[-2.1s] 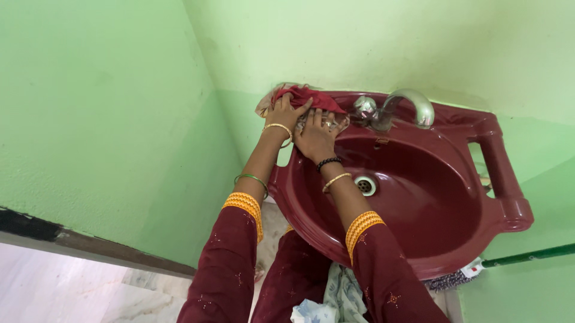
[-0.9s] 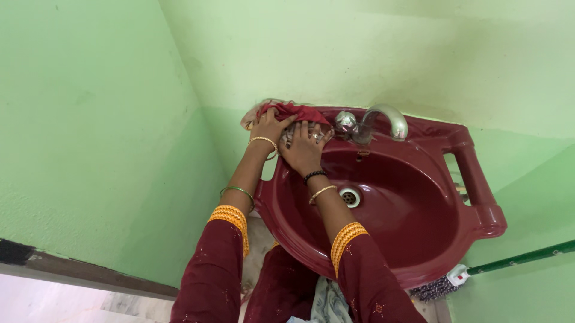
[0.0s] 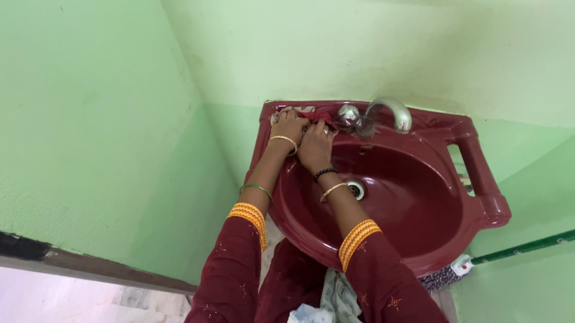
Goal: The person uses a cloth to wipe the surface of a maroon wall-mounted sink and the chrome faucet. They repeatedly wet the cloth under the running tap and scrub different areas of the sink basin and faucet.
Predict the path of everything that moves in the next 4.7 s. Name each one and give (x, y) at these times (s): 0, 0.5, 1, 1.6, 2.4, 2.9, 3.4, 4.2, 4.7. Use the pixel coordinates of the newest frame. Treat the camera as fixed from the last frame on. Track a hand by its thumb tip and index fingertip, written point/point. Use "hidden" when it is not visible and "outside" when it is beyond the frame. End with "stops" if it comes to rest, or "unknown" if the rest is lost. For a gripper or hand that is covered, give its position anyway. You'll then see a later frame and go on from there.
red and beige patterned cloth: (307, 118) (282, 144) (275, 214) (333, 253) (338, 249) (397, 255) (453, 229) (452, 226) (378, 254)
left hand: (302, 129)/(307, 125) (288, 165)/(286, 161) (282, 242)/(285, 221) (327, 304)/(335, 268) (327, 282)/(338, 254) (379, 286)/(389, 266) (455, 257)/(452, 243) (451, 247)/(446, 239) (377, 266)/(364, 255)
right hand: (304, 137)/(314, 127) (296, 172)/(288, 151) (281, 238)/(290, 228) (342, 273)/(360, 250) (342, 277)/(348, 242) (385, 285)/(396, 256) (467, 256)/(452, 233) (458, 235)/(449, 227) (385, 251)/(378, 232)

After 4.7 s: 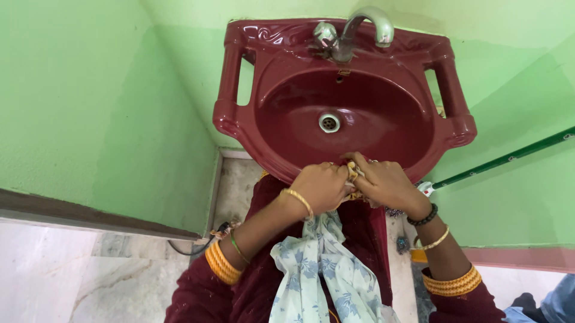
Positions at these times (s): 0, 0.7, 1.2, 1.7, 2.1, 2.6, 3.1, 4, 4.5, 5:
red and beige patterned cloth: (352, 178) (379, 125) (377, 89) (380, 108) (378, 142) (357, 117) (310, 115) (318, 82) (314, 89) (332, 84)
left hand: (352, 188)/(339, 180) (391, 151)/(386, 141) (382, 127)/(377, 106) (383, 136)/(380, 112) (375, 138)/(370, 123) (364, 145)/(366, 120) (326, 146)/(317, 123) (340, 117)/(315, 90) (343, 127)/(320, 97) (351, 118)/(349, 93)
right hand: (358, 175)/(352, 159) (391, 135)/(385, 129) (385, 102)/(381, 88) (384, 128)/(394, 111) (379, 130)/(387, 134) (365, 129)/(367, 126) (325, 119)/(317, 112) (333, 84)/(324, 63) (311, 104)/(295, 98) (341, 79)/(337, 68)

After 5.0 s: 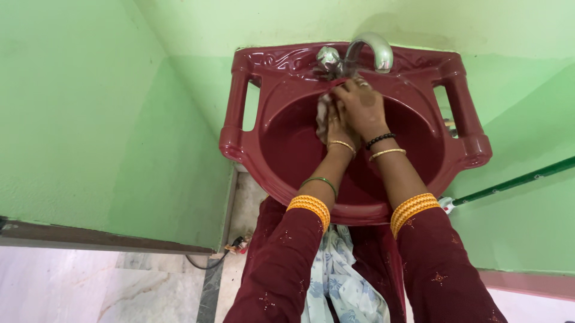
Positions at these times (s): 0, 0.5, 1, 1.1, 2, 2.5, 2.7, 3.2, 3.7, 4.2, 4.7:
red and beige patterned cloth: (332, 103) (356, 134) (341, 135) (333, 132) (356, 174) (343, 195) (327, 194) (313, 199) (321, 195) (384, 195) (437, 163)
left hand: (355, 135)/(351, 110) (362, 154)/(371, 140) (355, 163)/(357, 141) (353, 161)/(347, 139) (343, 166)/(335, 156) (315, 184)/(312, 181) (308, 193)/(309, 188) (302, 228)/(303, 198) (314, 229)/(308, 196) (379, 226)/(375, 198) (445, 190)/(432, 180)
right hand: (340, 101)/(335, 90) (369, 123)/(370, 122) (348, 143)/(336, 125) (341, 144)/(331, 126) (349, 155)/(352, 150) (337, 190)/(332, 185) (335, 197)/(337, 195) (314, 223)/(316, 193) (319, 222)/(319, 199) (389, 213)/(386, 193) (452, 183)/(436, 165)

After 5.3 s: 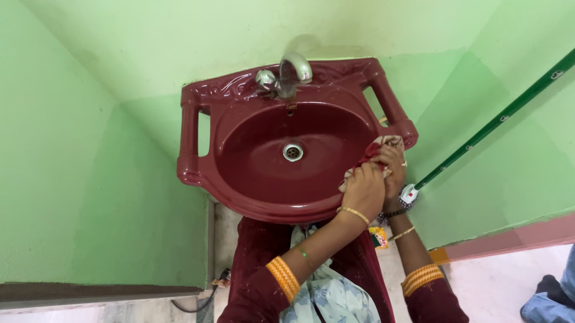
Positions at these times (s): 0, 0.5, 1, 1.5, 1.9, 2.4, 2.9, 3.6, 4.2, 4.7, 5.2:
red and beige patterned cloth: (374, 155) (339, 190) (307, 197) (308, 200) (326, 198) (336, 194) (294, 207) (228, 186) (246, 200) (316, 202) (361, 154)
left hand: (377, 182)/(370, 170) (333, 216)/(328, 190) (294, 223)/(293, 200) (305, 226)/(298, 202) (318, 226)/(312, 202) (332, 222)/(326, 198) (282, 232)/(282, 206) (210, 193)/(216, 174) (238, 225)/(237, 200) (307, 224)/(307, 201) (368, 179)/(362, 170)
right hand: (391, 171)/(374, 158) (340, 205)/(336, 186) (304, 216)/(304, 197) (310, 218)/(308, 199) (329, 217)/(327, 197) (339, 211)/(336, 194) (295, 225)/(297, 201) (217, 197)/(226, 174) (249, 230)/(248, 201) (325, 218)/(319, 198) (368, 165)/(361, 157)

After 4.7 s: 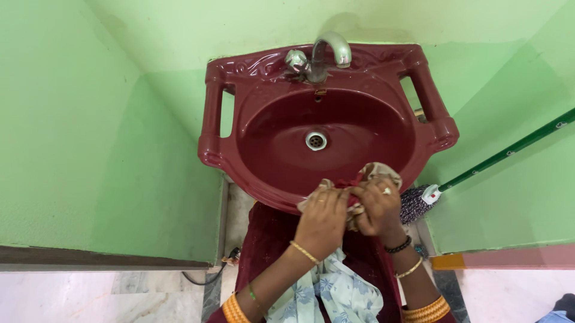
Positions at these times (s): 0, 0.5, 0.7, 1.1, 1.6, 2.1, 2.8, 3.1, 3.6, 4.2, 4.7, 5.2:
red and beige patterned cloth: (352, 190) (404, 146) (407, 132) (400, 114) (392, 104) (387, 88) (377, 87) (372, 85) (373, 84) (376, 83) (370, 73) (365, 74)
left hand: (341, 212)/(343, 188) (408, 173)/(402, 163) (412, 158)/(406, 148) (410, 135)/(394, 112) (384, 120)/(383, 93) (369, 95)/(375, 75) (363, 91)/(363, 76) (356, 85)/(356, 74) (363, 89)/(359, 83) (368, 91)/(372, 70) (363, 81)/(359, 68) (362, 87)/(361, 68)
right hand: (359, 207)/(355, 187) (414, 158)/(404, 149) (414, 144)/(405, 134) (406, 125)/(397, 110) (391, 107)/(387, 84) (378, 90)/(382, 69) (370, 87)/(366, 70) (363, 88)/(364, 69) (372, 83)/(385, 62) (381, 79)/(381, 62) (368, 87)/(372, 63) (369, 91)/(372, 50)

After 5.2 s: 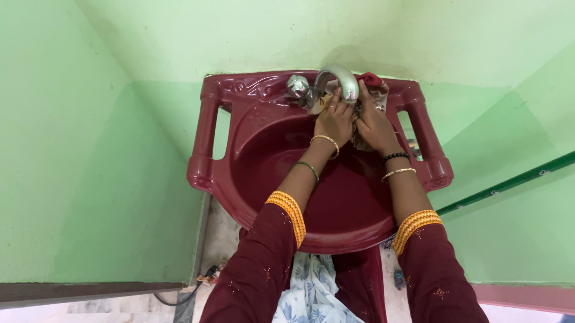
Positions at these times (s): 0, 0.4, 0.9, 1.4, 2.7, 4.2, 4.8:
red and beige patterned cloth: (356, 103) (359, 104) (361, 105) (361, 107) (364, 107) (310, 124) (282, 109)
left hand: (352, 115)/(352, 96) (354, 117)/(356, 99) (355, 110)/(354, 88) (357, 114)/(360, 93) (356, 116)/(363, 99) (297, 125)/(304, 110) (278, 110)/(277, 99)
right hand: (359, 121)/(364, 82) (359, 120)/(377, 80) (360, 115)/(380, 85) (362, 115)/(373, 81) (365, 111)/(381, 84) (332, 133)/(314, 111) (284, 133)/(281, 104)

